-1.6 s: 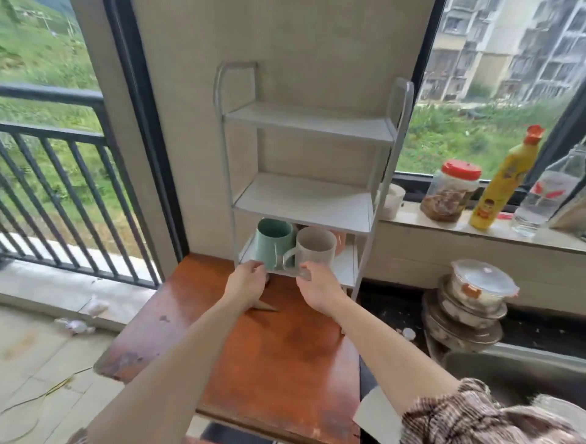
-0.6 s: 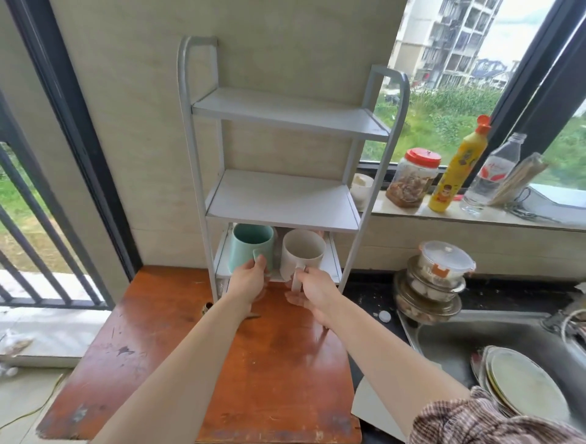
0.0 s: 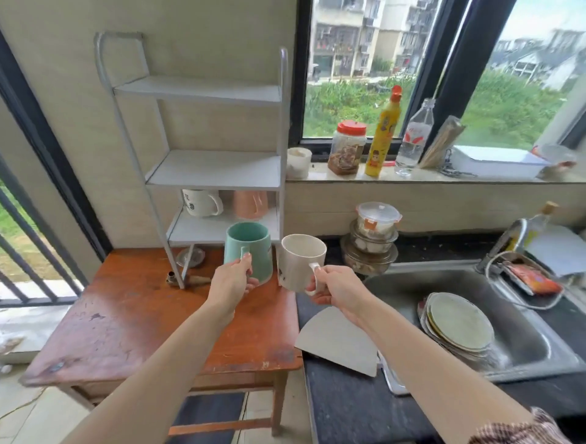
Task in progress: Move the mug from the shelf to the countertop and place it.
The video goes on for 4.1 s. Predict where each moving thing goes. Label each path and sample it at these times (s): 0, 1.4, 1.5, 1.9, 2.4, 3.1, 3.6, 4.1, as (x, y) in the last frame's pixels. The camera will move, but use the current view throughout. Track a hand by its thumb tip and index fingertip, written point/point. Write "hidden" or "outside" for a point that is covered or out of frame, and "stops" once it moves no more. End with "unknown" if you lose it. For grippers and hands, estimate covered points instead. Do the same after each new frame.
mint green mug: (248, 251) outside outside hidden hidden hidden hidden hidden
white mug: (301, 262) outside hidden hidden hidden hidden hidden hidden
left hand: (244, 251)/(251, 271) outside outside outside outside outside outside outside
right hand: (318, 272)/(314, 285) outside unknown

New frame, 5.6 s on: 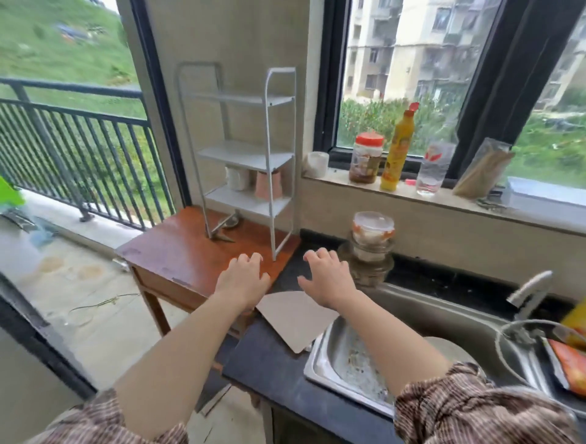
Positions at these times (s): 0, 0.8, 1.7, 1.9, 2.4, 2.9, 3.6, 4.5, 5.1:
white mug with dark print: (238, 178) (238, 178) (228, 180) (225, 180) (212, 183) (246, 233) outside hidden hidden
pink mug: (268, 184) (268, 184) (258, 189) (254, 188) (239, 193) (276, 255) outside hidden hidden
left hand: (265, 270)/(259, 260) (225, 194)/(227, 193) (227, 173)/(229, 185) (223, 173)/(220, 186) (204, 183)/(203, 198) (236, 231)/(235, 250) outside unknown
right hand: (299, 274)/(306, 258) (239, 207)/(253, 195) (253, 183)/(256, 187) (252, 178)/(249, 187) (239, 189)/(231, 203) (279, 254)/(268, 275) unknown

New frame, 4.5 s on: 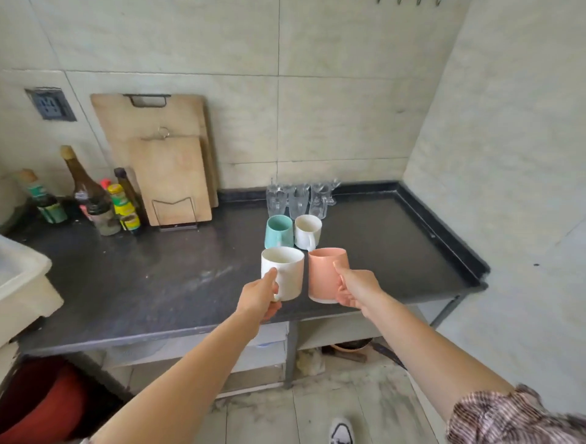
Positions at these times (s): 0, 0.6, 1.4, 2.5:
white mug with dark print: (283, 272) (350, 215) (343, 215) (339, 220)
pink mug: (327, 274) (377, 213) (367, 210) (363, 218)
left hand: (271, 265)/(276, 282) (342, 218)/(346, 227) (339, 230)/(347, 237) (340, 235)/(346, 240)
right hand: (334, 259)/(335, 281) (377, 211)/(378, 224) (368, 220)/(365, 234) (366, 231)/(363, 244)

